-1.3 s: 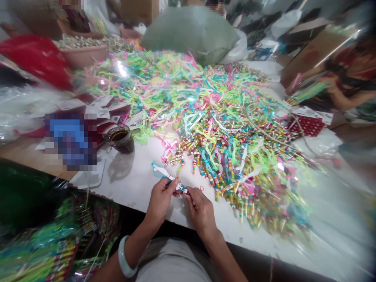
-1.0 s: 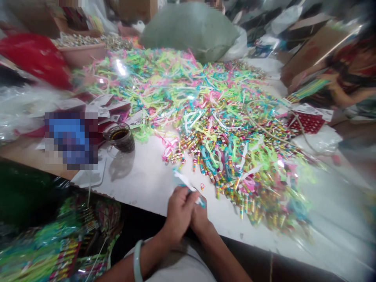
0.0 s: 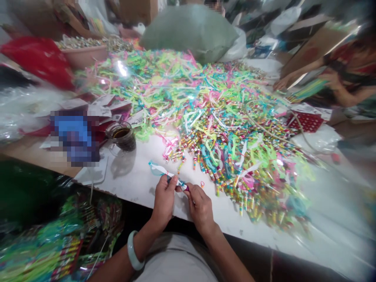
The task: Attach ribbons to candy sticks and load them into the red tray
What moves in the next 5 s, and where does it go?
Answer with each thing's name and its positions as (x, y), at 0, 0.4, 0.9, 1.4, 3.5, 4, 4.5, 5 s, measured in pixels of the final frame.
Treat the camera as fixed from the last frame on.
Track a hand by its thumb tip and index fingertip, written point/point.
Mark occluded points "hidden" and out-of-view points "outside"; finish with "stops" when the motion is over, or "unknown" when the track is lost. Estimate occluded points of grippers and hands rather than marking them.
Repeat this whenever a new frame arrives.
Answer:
shiny pink ribbon: (170, 145) (170, 145) (170, 145) (168, 146) hidden (176, 163) (174, 165) (179, 166)
striped foil candy stick: hidden hidden hidden (187, 164) hidden (199, 177) (190, 180) (196, 178)
left hand: (177, 175)/(176, 182) (178, 174)/(177, 181) (169, 158)/(168, 152) (164, 156)/(161, 154) unknown
right hand: (187, 193)/(183, 185) (185, 191)/(182, 185) (206, 166)/(206, 159) (188, 166)/(187, 163) unknown

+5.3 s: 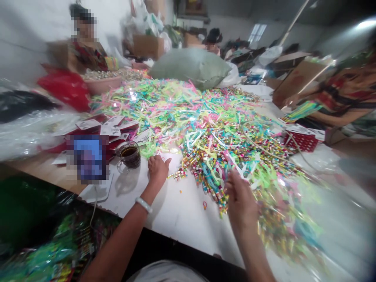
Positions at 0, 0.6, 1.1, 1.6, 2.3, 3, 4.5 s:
shiny pink ribbon: (165, 166) (167, 174) (175, 174) (178, 178) (176, 181) (180, 179) hidden
striped foil candy stick: hidden (186, 177) (190, 188) (194, 200) (193, 200) (194, 200) hidden
left hand: (169, 161)/(163, 157) (170, 172)/(168, 171) (184, 183)/(184, 186) (186, 182)/(186, 187) (184, 184)/(184, 190) (188, 184)/(188, 191) (182, 182)/(180, 185)
right hand: (226, 185)/(227, 173) (185, 179)/(183, 181) (186, 191)/(186, 193) (190, 200)/(186, 196) (190, 198)/(186, 194) (191, 199)/(188, 199) (192, 195)/(188, 189)

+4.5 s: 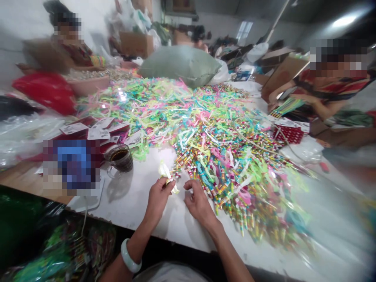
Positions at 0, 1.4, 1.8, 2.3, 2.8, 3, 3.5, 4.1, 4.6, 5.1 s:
shiny yellow-green ribbon: (167, 175) (169, 184) (169, 186) (171, 185) (189, 181) hidden hidden hidden hidden hidden
bunch of striped candy sticks: hidden hidden hidden hidden hidden hidden (183, 173) (187, 182) (188, 178) (183, 179)
left hand: (176, 182)/(175, 185) (180, 186)/(178, 192) (178, 187)/(177, 193) (180, 188)/(180, 193) (175, 183)/(177, 185) (161, 177)/(160, 173) (160, 180)/(161, 180) (176, 178)/(177, 175) (181, 184)/(183, 181) (151, 149)/(147, 143)
right hand: (188, 194)/(183, 188) (189, 204)/(184, 198) (189, 201)/(185, 202) (186, 200)/(185, 201) (204, 193)/(204, 191) (220, 178)/(220, 168) (181, 175)/(178, 171) (187, 182)/(184, 182) (182, 174)/(183, 177) (180, 177)/(180, 176)

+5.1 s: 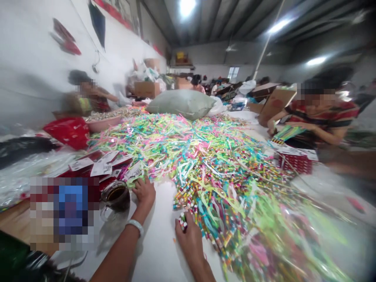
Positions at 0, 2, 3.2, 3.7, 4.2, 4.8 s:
shiny blue ribbon: hidden hidden (161, 231) hidden hidden (161, 242)
bunch of striped candy sticks: (183, 222) hidden (196, 253) (198, 256) (200, 260) (194, 274)

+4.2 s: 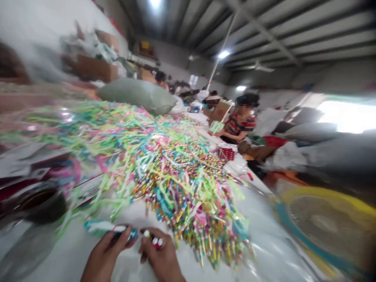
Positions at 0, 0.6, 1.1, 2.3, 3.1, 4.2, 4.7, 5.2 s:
shiny blue ribbon: hidden (111, 239) (111, 238) (115, 233) (173, 186) hidden hidden hidden
bunch of striped candy sticks: (154, 240) (148, 255) (139, 271) (151, 250) (192, 210) (141, 247) (138, 256) (140, 256)
right hand: (142, 237)/(139, 235) (135, 256)/(132, 254) (139, 257)/(137, 240) (134, 257)/(133, 250) (179, 208)/(184, 198) (134, 250)/(131, 244) (131, 257)/(129, 262) (131, 254)/(127, 260)

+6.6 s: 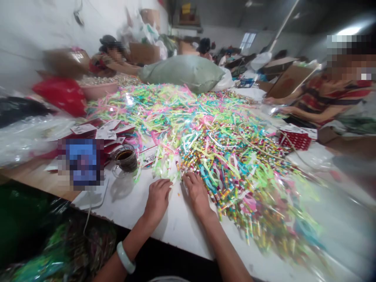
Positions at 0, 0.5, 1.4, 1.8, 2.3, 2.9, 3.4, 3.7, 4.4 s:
shiny light green ribbon: hidden (174, 170) (177, 185) (168, 187) (168, 188) (170, 190) (165, 189) stops
bunch of striped candy sticks: hidden (181, 188) (192, 199) (195, 201) (192, 208) (195, 211) (185, 216) (186, 212) (185, 211)
left hand: (168, 188)/(174, 183) (169, 174)/(166, 170) (178, 189)/(177, 192) (181, 191)/(180, 198) (178, 191)/(179, 196) (179, 191)/(180, 196) (174, 193)/(175, 198) (171, 193)/(174, 198) (175, 193)/(176, 198)
right hand: (186, 183)/(180, 177) (183, 187)/(183, 183) (183, 197)/(183, 199) (188, 202)/(188, 198) (185, 208)/(186, 209) (185, 208)/(189, 209) (183, 213)/(180, 210) (182, 209)/(180, 207) (183, 208)/(181, 208)

